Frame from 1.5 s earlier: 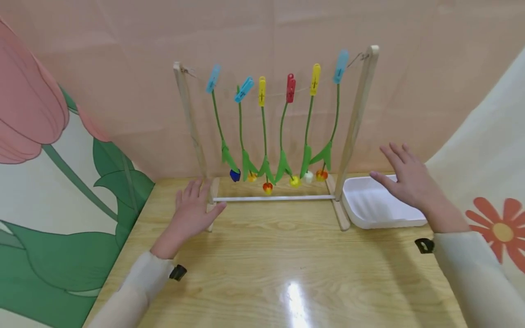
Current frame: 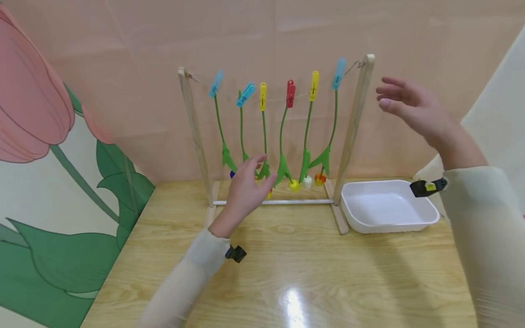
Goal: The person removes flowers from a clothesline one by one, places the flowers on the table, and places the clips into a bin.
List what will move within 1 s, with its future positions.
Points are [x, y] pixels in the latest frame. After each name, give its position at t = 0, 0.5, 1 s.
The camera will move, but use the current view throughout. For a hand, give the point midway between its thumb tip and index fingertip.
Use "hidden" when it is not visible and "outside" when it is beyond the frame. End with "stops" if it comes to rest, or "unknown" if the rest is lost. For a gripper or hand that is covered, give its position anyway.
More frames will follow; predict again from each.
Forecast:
left hand: [282, 164] [299, 154] [322, 144]
right hand: [392, 91] [377, 73] [367, 60]

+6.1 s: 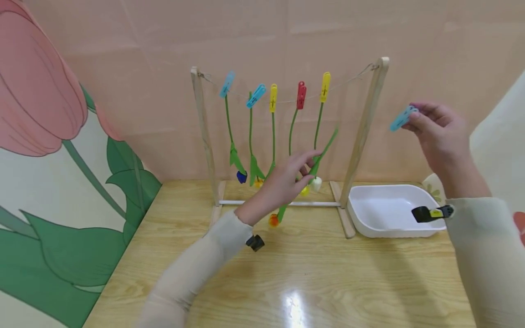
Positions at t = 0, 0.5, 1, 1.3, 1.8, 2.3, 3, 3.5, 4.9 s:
light blue clothespin: [403, 118] [397, 139] [398, 153] [397, 161] [393, 172] [391, 181] [389, 191] [389, 194] [380, 203]
orange tulip: [305, 178] [298, 186] [294, 191] [296, 194] [295, 200] [262, 217] [262, 226] [263, 230] [260, 232]
left hand: [328, 165] [320, 177] [313, 187] [310, 193] [303, 200] [299, 209] [301, 222] [304, 226] [309, 229]
right hand: [419, 112] [412, 133] [413, 148] [412, 156] [406, 168] [402, 177] [398, 186] [399, 190] [389, 198]

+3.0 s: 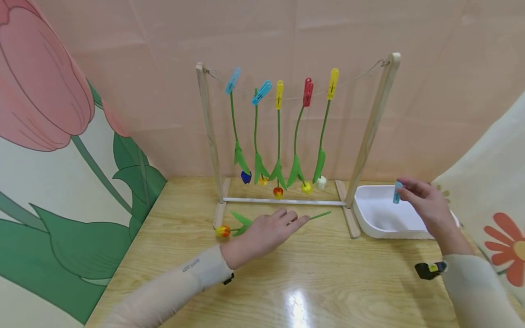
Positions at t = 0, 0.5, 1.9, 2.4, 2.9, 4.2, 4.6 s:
light blue clothespin: [398, 191] [397, 195] [388, 204] [376, 218] stops
orange tulip: [267, 225] [267, 229] [264, 231] [262, 229] [275, 252] stops
left hand: [306, 221] [309, 225] [314, 229] [314, 229] [311, 226] [312, 181] [314, 164]
right hand: [407, 187] [407, 191] [396, 199] [392, 201] [391, 198] [391, 139] [382, 114]

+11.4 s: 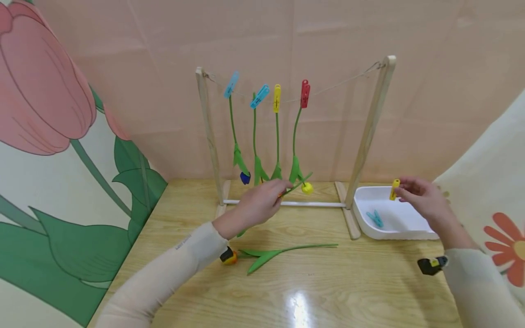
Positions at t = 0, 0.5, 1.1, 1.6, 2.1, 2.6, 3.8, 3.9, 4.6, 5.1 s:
yellow clothespin: [395, 190] [394, 196] [395, 198] [395, 202] [395, 206] [394, 214] [387, 218] stops
white tulip: [271, 202] [287, 201] [295, 206] [305, 210] [311, 214] [314, 215] [273, 241] stops
left hand: [297, 193] [298, 200] [303, 208] [309, 213] [311, 218] [312, 220] [308, 185] [307, 179] [302, 154] [302, 140]
right hand: [405, 187] [405, 193] [406, 195] [406, 198] [404, 203] [406, 204] [382, 168] [379, 162] [364, 127] [351, 101]

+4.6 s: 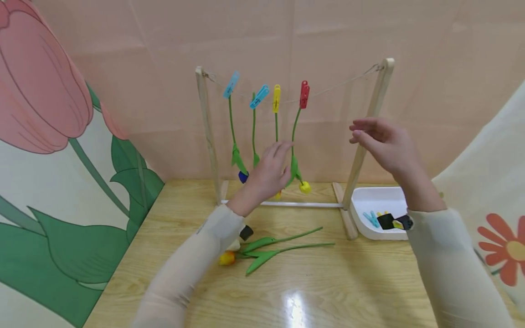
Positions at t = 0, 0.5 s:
left hand: [301, 155] [301, 140]
right hand: [363, 129] [350, 102]

